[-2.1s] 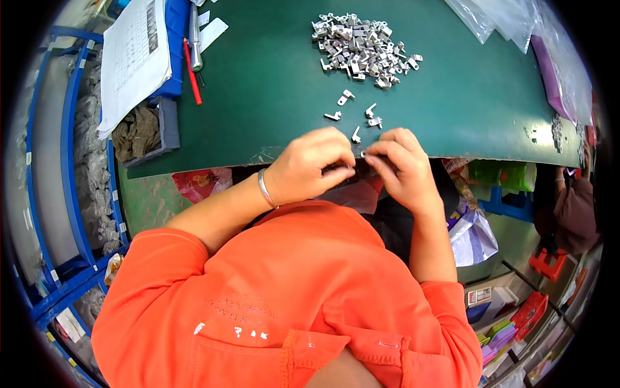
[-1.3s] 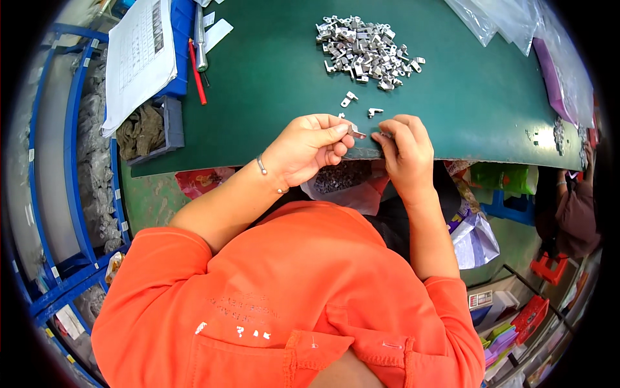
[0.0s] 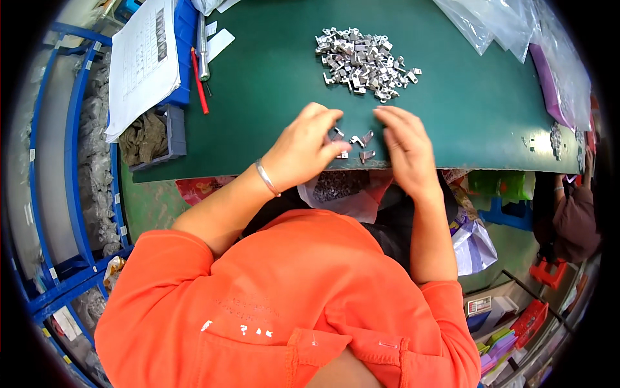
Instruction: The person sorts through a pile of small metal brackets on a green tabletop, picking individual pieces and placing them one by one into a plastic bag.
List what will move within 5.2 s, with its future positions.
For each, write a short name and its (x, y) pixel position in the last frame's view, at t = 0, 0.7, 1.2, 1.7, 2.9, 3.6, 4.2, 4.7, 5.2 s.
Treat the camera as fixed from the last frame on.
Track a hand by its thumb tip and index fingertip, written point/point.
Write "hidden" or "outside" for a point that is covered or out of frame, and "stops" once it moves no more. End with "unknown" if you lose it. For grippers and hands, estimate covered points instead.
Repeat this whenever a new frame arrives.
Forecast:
small metal bracket: hidden hidden (379, 133) (375, 145) hidden hidden hidden hidden hidden
small metal bracket: hidden hidden (349, 107) (349, 107) (349, 107) (349, 107) (349, 107) (349, 107) (350, 122)
left hand: (342, 150)/(342, 119) (337, 114)/(342, 94) (344, 141)/(349, 132) (340, 146)/(341, 139) (332, 154)/(337, 152) (353, 133)/(354, 122) (332, 132)/(333, 125) (351, 128)/(349, 120) (347, 125)/(348, 118)
right hand: (380, 136)/(374, 118) (382, 118)/(376, 104) (383, 140)/(385, 131) (382, 151)/(385, 140) (372, 160)/(378, 150) (377, 126)/(378, 114) (360, 125)/(364, 117) (392, 126)/(392, 118) (373, 120)/(377, 115)

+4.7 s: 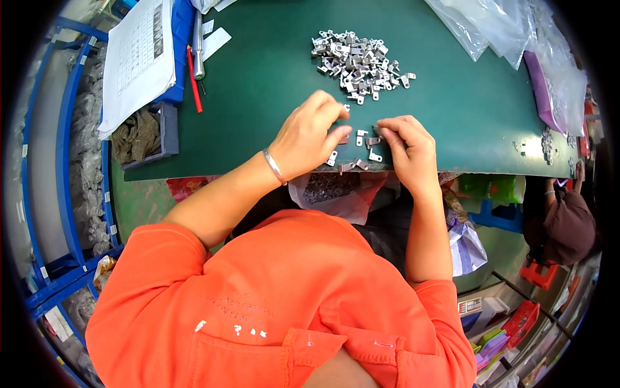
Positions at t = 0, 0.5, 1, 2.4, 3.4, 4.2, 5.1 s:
small metal bracket: (347, 108) (344, 123) hidden hidden hidden hidden hidden
left hand: (345, 129)/(343, 121) (341, 126)/(343, 119) (341, 163)/(348, 119) (339, 150)/(340, 144) (342, 150)/(344, 127) (339, 159)/(342, 156) (344, 141)/(343, 137)
right hand: (386, 129)/(387, 120) (368, 122)/(372, 117) (368, 146)/(366, 122) (380, 146)/(385, 139) (387, 145)/(386, 138) (394, 152)/(397, 150) (382, 154)/(386, 152)

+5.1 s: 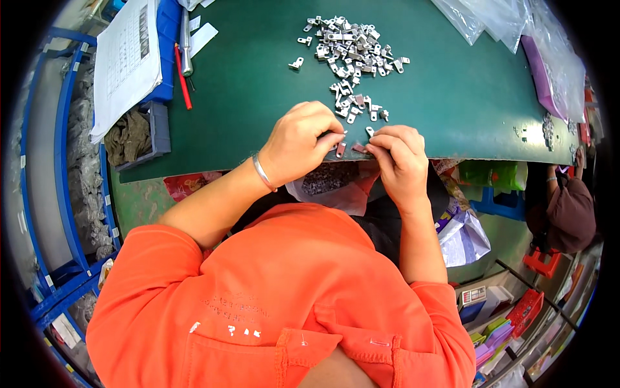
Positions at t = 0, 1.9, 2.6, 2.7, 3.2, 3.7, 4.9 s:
left hand: (337, 130)/(337, 126) (332, 117)/(334, 113) (336, 107)/(336, 95) (335, 105)/(335, 96) (316, 99)/(318, 101) (317, 116)/(318, 113) (333, 75)/(330, 74)
right hand: (378, 142)/(382, 139) (376, 118)/(379, 110) (364, 118)/(367, 111) (364, 107)/(368, 101) (357, 109)/(358, 102) (363, 116)/(364, 110) (365, 100)/(363, 92)

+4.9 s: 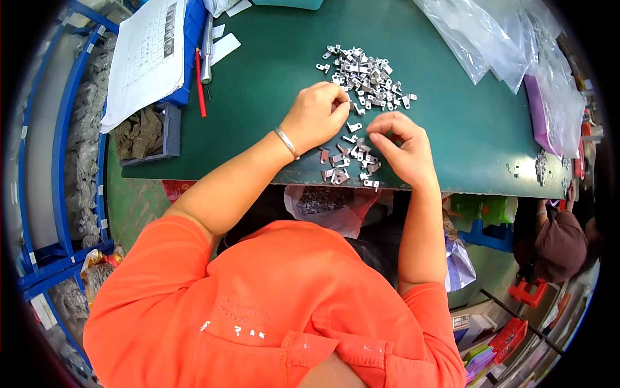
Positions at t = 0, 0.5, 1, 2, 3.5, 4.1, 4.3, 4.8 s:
left hand: (347, 104)/(344, 103) (341, 110)/(343, 113) (328, 185)/(345, 134) (332, 141)/(342, 131) (332, 161)/(336, 154) (336, 174)/(347, 161) (345, 188)/(354, 171) (333, 177)/(337, 172)
right hand: (374, 131)/(372, 124) (359, 127)/(357, 115) (357, 161)/(351, 139) (370, 142)/(367, 123) (388, 176)/(388, 171) (377, 181)/(381, 177) (366, 189)/(368, 181) (375, 168)/(376, 162)

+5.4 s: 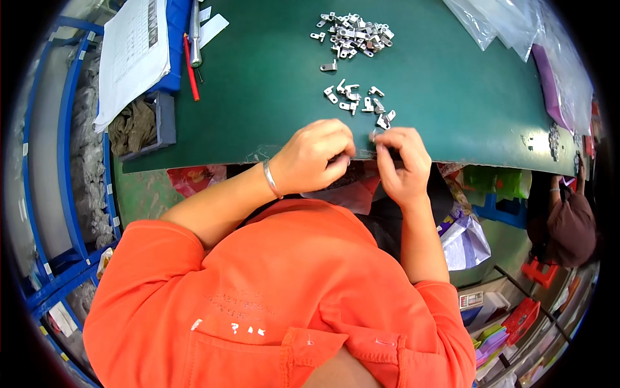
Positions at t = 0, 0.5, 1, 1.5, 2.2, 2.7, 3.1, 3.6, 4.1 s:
small metal bracket: hidden hidden hidden hidden (354, 88) (340, 113) (333, 112) hidden hidden
small metal bracket: hidden hidden hidden (352, 102) (352, 102) (352, 102) (365, 121) hidden hidden
left hand: (345, 155)/(350, 151) (362, 121)/(366, 111) (363, 138)/(370, 129) (360, 173)/(364, 168) (328, 117)/(330, 108) (334, 113)/(338, 105) (322, 106)/(329, 107) (322, 92)/(328, 72) (345, 136)/(348, 125)
right hand: (379, 145)/(380, 140) (386, 130)/(391, 122) (387, 133)/(388, 119) (380, 103)/(382, 92) (377, 106)/(370, 98) (367, 110)/(366, 103) (369, 113)/(362, 107) (363, 118)/(357, 113) (339, 76)/(329, 62)

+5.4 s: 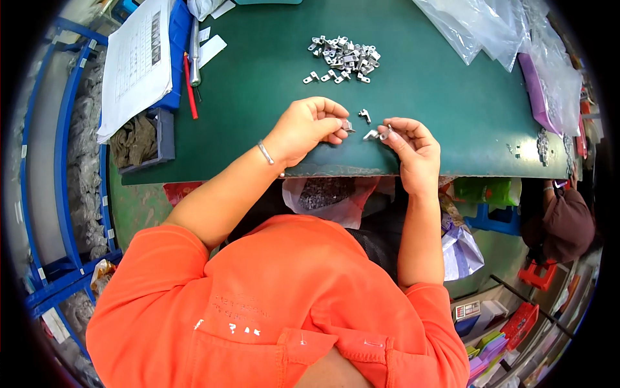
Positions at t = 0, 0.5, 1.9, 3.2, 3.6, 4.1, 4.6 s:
pile of small metal brackets: (347, 58) (347, 58) (347, 60) (348, 126) stops
left hand: (340, 121)/(344, 115) (361, 137)/(364, 124) (320, 62)/(321, 45) (321, 159)/(324, 147) (325, 160)/(331, 151) (330, 154)/(333, 138) (326, 152)/(327, 139)
right hand: (387, 132)/(387, 122) (378, 116)/(381, 114) (376, 110)/(374, 90) (364, 159)/(372, 152) (370, 157)/(373, 158) (351, 144)/(353, 134) (356, 154)/(360, 148)

